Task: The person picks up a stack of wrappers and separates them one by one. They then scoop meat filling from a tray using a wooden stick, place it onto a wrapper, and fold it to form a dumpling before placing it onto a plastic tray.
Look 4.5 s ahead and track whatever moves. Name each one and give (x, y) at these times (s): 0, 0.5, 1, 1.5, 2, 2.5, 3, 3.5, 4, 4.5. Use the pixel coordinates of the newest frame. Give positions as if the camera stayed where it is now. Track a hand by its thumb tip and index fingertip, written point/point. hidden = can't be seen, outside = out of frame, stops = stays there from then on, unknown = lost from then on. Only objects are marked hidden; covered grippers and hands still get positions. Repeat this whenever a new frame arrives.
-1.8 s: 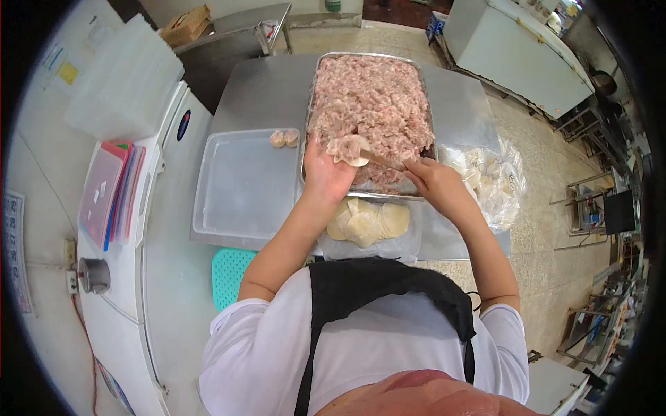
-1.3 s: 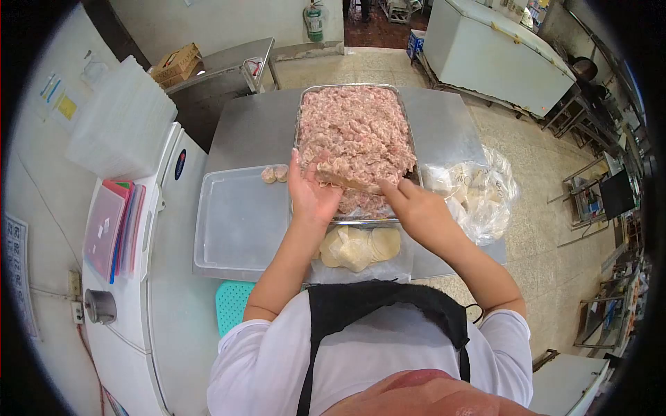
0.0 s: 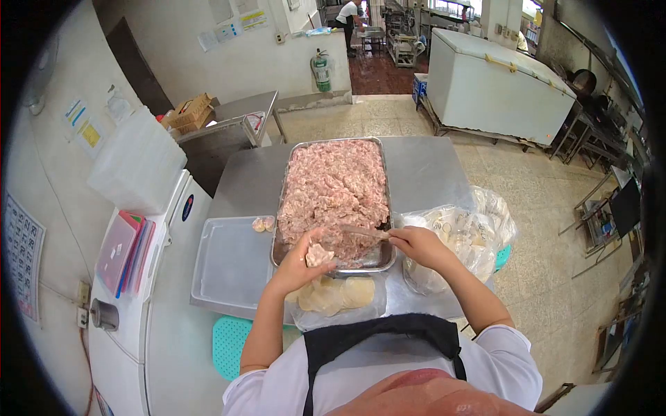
wooden spreading stick: (366, 233) (330, 244) (353, 236) (310, 257) (306, 261) (305, 265) (318, 251) (308, 258) (327, 242) (366, 230)
round dumpling wrapper: (318, 255) (307, 244) (293, 257) (300, 247) (293, 258) (284, 258) (290, 251) (294, 249) (283, 245) (244, 230)
left hand: (331, 259)/(324, 235) (325, 252)/(319, 244) (307, 266)/(305, 233) (312, 262)/(310, 246) (304, 277)/(306, 261) (297, 269)/(297, 245) (303, 268)/(303, 245) (305, 264)/(304, 246) (295, 259)/(291, 238) (249, 233)/(237, 217)
right hand: (391, 240)/(389, 234) (361, 254)/(356, 242) (377, 253)/(379, 247) (345, 265)/(347, 252) (337, 273)/(338, 258) (335, 278)/(336, 265) (346, 265)/(348, 252) (342, 266)/(342, 252) (350, 253)/(353, 246) (371, 238)/(365, 243)

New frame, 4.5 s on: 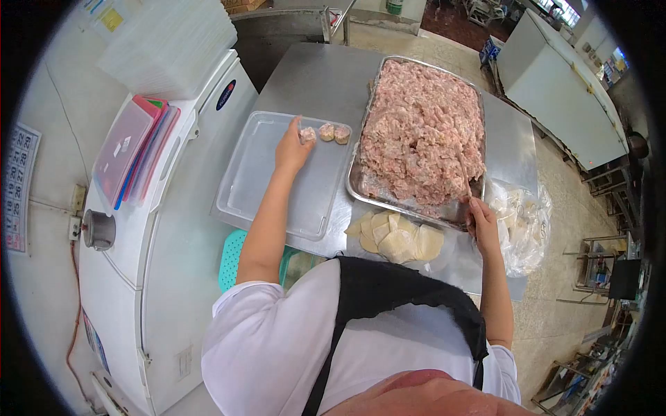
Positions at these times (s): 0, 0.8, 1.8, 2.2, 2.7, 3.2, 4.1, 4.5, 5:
wooden spreading stick: (467, 185) (465, 181) (460, 210) (448, 214) (454, 218) (403, 196) (425, 174) (431, 161) (437, 170)
round dumpling wrapper: (308, 135) (318, 126) stops
round dumpling wrapper: hidden hidden (428, 244) (431, 242) (424, 244) (401, 247) (394, 197) (403, 157) (396, 151)
left hand: (315, 140)/(303, 116) (321, 132)/(307, 107) (396, 251)/(408, 239) (420, 252)/(427, 241) (419, 244)/(418, 237) (399, 256)/(402, 245) (389, 173)/(402, 173) (365, 120)/(408, 124) (358, 112)/(403, 126)
right hand: (472, 197)/(460, 198) (472, 196)/(460, 199) (481, 216)/(483, 220) (469, 213)/(476, 216) (475, 216)/(477, 221) (415, 195)/(420, 198) (438, 181)/(437, 193) (446, 179)/(441, 176) (467, 198)/(468, 182)

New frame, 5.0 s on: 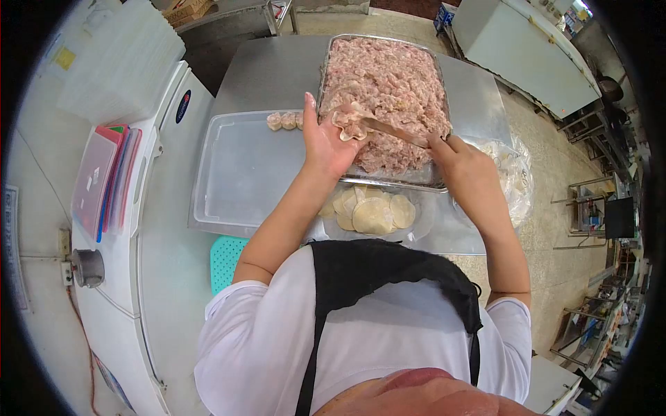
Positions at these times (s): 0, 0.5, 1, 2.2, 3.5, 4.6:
wooden spreading stick: (395, 132) (397, 130) (394, 158) (395, 160) (471, 188) (451, 168)
round dumpling wrapper: (351, 123) (351, 121) (379, 153) (369, 149) (431, 189) (321, 157)
left hand: (305, 92)/(354, 97) (312, 88)/(355, 92) (394, 169)/(404, 140) (393, 165)/(386, 153) (460, 210)/(448, 185) (336, 172)/(326, 146)
right hand: (433, 155)/(431, 138) (437, 151)/(434, 133) (438, 176)/(434, 161) (430, 180)/(429, 163) (499, 206)/(494, 189) (475, 185)/(471, 172)

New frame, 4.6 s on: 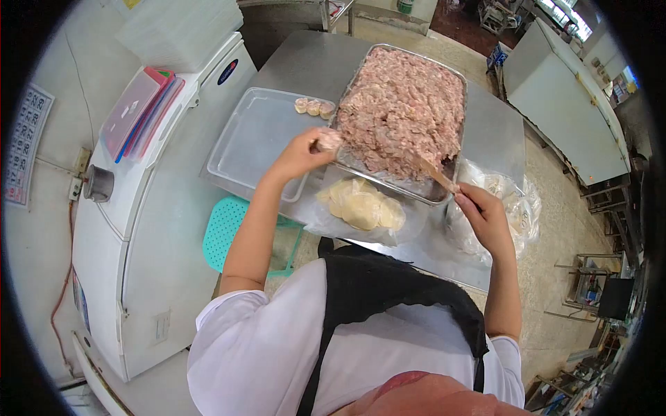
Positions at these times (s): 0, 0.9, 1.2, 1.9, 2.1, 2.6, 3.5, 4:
wooden spreading stick: (438, 176) (402, 170) (426, 180) (442, 174) (450, 172) (439, 194) (437, 187) (435, 178)
round dumpling wrapper: (328, 140) (293, 102) (291, 108) stops
round dumpling wrapper: (364, 210) (364, 210) (364, 210) (364, 210) (364, 210) (393, 223) (371, 192) (372, 192)
left hand: (336, 156)/(334, 132) (293, 106)/(284, 81) (283, 125)/(276, 105) (297, 187)/(297, 171) (371, 207)/(375, 194) (400, 219)/(397, 214) (365, 189)/(368, 185) (369, 185)/(374, 187)
right hand: (458, 196)/(458, 185) (410, 190)/(416, 184) (442, 188)/(448, 190) (447, 183)/(448, 185) (460, 172)/(462, 174) (451, 193)/(453, 195) (453, 189)/(456, 193) (447, 189)/(455, 199)

